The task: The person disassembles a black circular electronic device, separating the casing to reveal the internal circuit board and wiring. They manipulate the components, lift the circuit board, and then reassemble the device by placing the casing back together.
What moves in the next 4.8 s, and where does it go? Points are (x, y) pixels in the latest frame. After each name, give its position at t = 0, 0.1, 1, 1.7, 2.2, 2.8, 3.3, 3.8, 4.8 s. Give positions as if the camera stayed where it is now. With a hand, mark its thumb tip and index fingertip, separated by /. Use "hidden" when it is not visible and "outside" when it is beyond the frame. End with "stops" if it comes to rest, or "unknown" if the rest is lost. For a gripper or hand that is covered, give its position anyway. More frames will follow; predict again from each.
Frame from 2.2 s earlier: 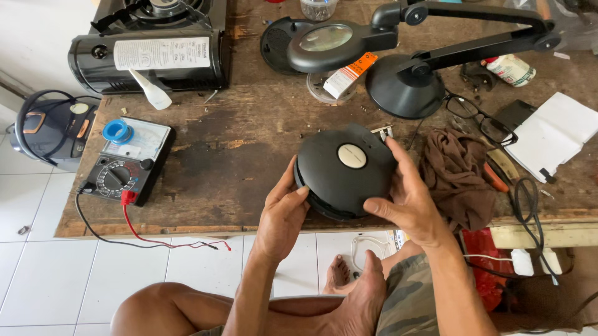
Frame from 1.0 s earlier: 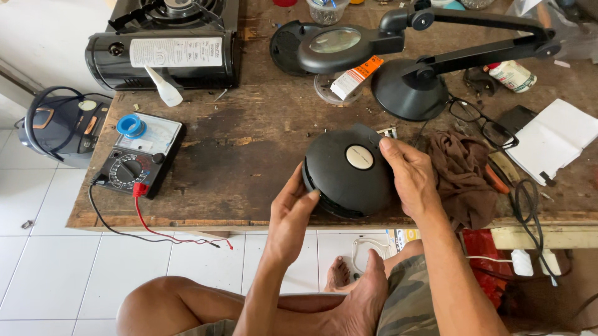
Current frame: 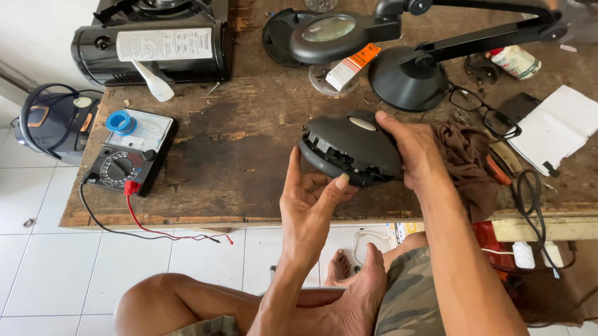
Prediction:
black domed device cover: (355, 140) (357, 140) (359, 136) (357, 141) (357, 143) (358, 136) (361, 121) (360, 126) (363, 138)
black round device base with speakers: (346, 166) (348, 166) (349, 163) (349, 170) (349, 171) (351, 168) (357, 162) (358, 172) (360, 178)
green circuit board: hidden hidden hidden hidden hidden hidden (357, 161) (357, 173) (361, 182)
left hand: (343, 180)/(295, 153) (347, 176)/(297, 150) (349, 175)/(296, 148) (343, 187)/(309, 138) (343, 191)/(312, 148) (346, 186)/(320, 150) (356, 185)/(332, 141) (355, 203)/(338, 149) (334, 169)/(333, 164)
right hand: (371, 117)/(373, 132) (370, 115)/(373, 131) (372, 108)/(373, 126) (374, 117)/(376, 131) (379, 116)/(378, 134) (377, 180)/(390, 111) (382, 151)/(397, 95) (391, 161)/(406, 97) (399, 178)/(413, 110)

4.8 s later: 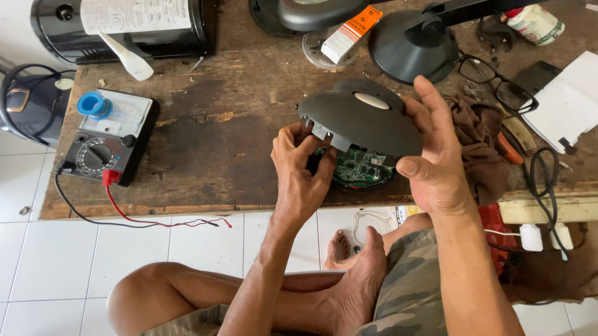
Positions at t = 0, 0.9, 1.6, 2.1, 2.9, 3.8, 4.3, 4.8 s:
black domed device cover: (363, 118) (366, 124) (369, 117) (370, 120) (367, 120) (368, 123) (366, 123) (377, 111)
black round device base with speakers: (359, 162) (358, 165) (354, 153) (354, 155) (353, 155) (350, 156) (350, 161) (356, 147)
green circuit board: (360, 167) (358, 170) (353, 160) (354, 162) (354, 162) (353, 165) (357, 170) (352, 156)
left hand: (330, 153)/(329, 147) (340, 163)/(315, 124) (346, 157)/(312, 114) (337, 153)/(309, 111) (337, 160)/(319, 140) (335, 162)/(304, 113) (334, 159)/(313, 125) (335, 156)/(323, 125)
right hand: (404, 164)/(420, 83) (404, 173)/(426, 78) (418, 159)/(426, 76) (418, 166)/(423, 82) (413, 168)/(420, 86) (409, 174)/(419, 89) (404, 170)/(417, 80) (427, 160)/(418, 96)

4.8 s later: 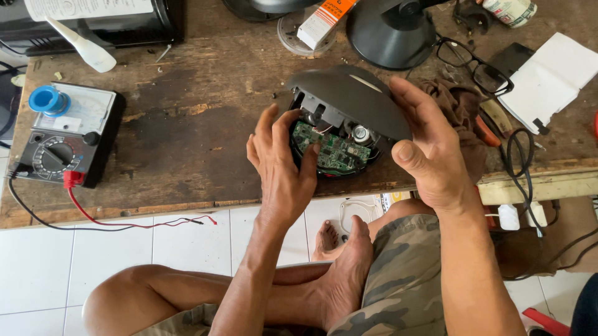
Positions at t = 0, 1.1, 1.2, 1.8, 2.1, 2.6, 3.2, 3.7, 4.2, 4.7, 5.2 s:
black domed device cover: (353, 99) (331, 67) (329, 65) (334, 69) (338, 68) (347, 70) (343, 61) (341, 70) (346, 87) (353, 99) (345, 90)
black round device base with speakers: (335, 138) (323, 125) (321, 125) (321, 128) (322, 129) (322, 130) (321, 126) (317, 127) stops
green circuit board: (331, 147) (302, 122) (301, 122) (302, 126) (304, 126) (303, 127) (300, 122) (297, 122) (299, 124) (305, 131) (300, 130)
left hand: (314, 148)/(300, 116) (337, 163)/(330, 142) (334, 164)/(329, 143) (328, 165)/(329, 156) (328, 167)/(322, 159) (331, 171)/(327, 157) (330, 163)/(326, 147) (327, 165)/(325, 148) (325, 170)/(322, 153) (325, 173)/(321, 150) (322, 170)/(318, 145)
right hand: (404, 149)/(395, 82) (342, 93)/(354, 93) (342, 90)/(351, 91) (355, 104)/(357, 99) (357, 110)/(361, 97) (377, 114)/(370, 106) (372, 106)/(371, 100) (361, 145)/(387, 101) (339, 175)/(340, 159) (338, 183)/(337, 168) (337, 184)/(331, 162)

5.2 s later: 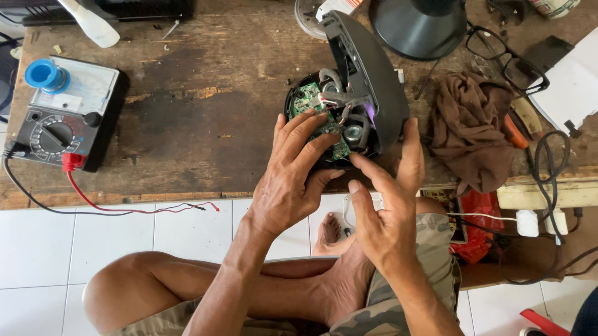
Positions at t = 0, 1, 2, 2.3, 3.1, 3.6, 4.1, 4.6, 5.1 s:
black domed device cover: (369, 79) (354, 68) (366, 81) (368, 82) (373, 91) stops
left hand: (339, 167)/(336, 138) (333, 156)/(332, 126) (329, 164)/(331, 136) (332, 163)/(332, 143) (330, 181)/(313, 118) (306, 154)/(276, 103) (296, 140)/(279, 107) (282, 137)/(278, 110) (285, 134)/(276, 110)
right hand: (355, 182)/(349, 158) (364, 168)/(348, 146) (365, 186)/(344, 159) (364, 186)/(346, 160) (365, 179)/(390, 170) (358, 174)/(356, 172) (344, 171)/(346, 166) (346, 166)/(342, 166) (349, 155)/(351, 165)

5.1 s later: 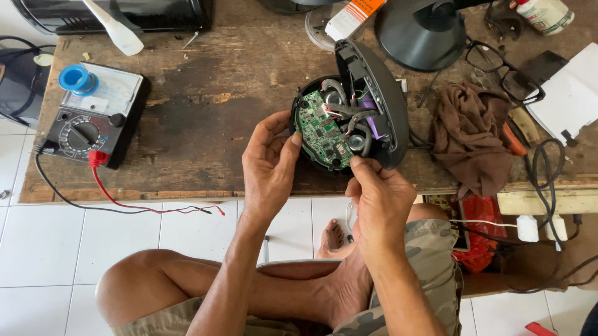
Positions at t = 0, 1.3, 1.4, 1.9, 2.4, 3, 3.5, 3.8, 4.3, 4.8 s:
green circuit board: (322, 131) (325, 131) (326, 131) (329, 125) (336, 124) (368, 129) (402, 104) (401, 105) (378, 123) (380, 128)
right hand: (356, 158)/(357, 167) (355, 163)/(358, 148) (349, 167)/(358, 153) (355, 162)/(354, 160) (358, 176)/(361, 164) (386, 156)/(384, 131) (430, 121)/(422, 130) (428, 123)/(421, 129) (401, 151)/(403, 129) (416, 176)/(408, 172)

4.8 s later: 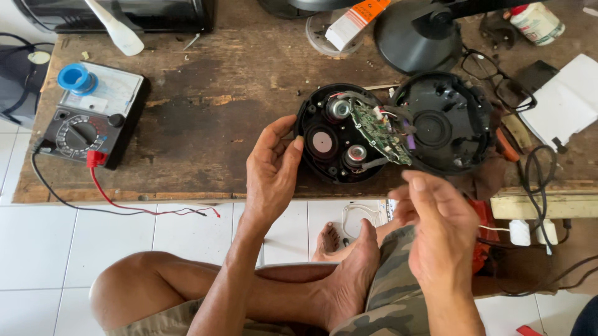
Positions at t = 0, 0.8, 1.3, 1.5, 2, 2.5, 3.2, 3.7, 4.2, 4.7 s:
black domed device cover: (439, 123) (439, 123) (439, 123) (439, 123) (439, 122) (453, 116) (463, 117) (458, 117) (455, 116) (449, 116)
green circuit board: (379, 133) (374, 134) (370, 137) (372, 138) (369, 143) stops
right hand: (414, 180)/(407, 176) (402, 162)/(389, 168) (395, 165)/(381, 169) (407, 167)/(389, 175) (448, 161)/(445, 167) (445, 164)/(448, 162) (449, 168)/(453, 168) (445, 168)/(450, 170) (445, 166)/(449, 160) (447, 163)/(446, 164)

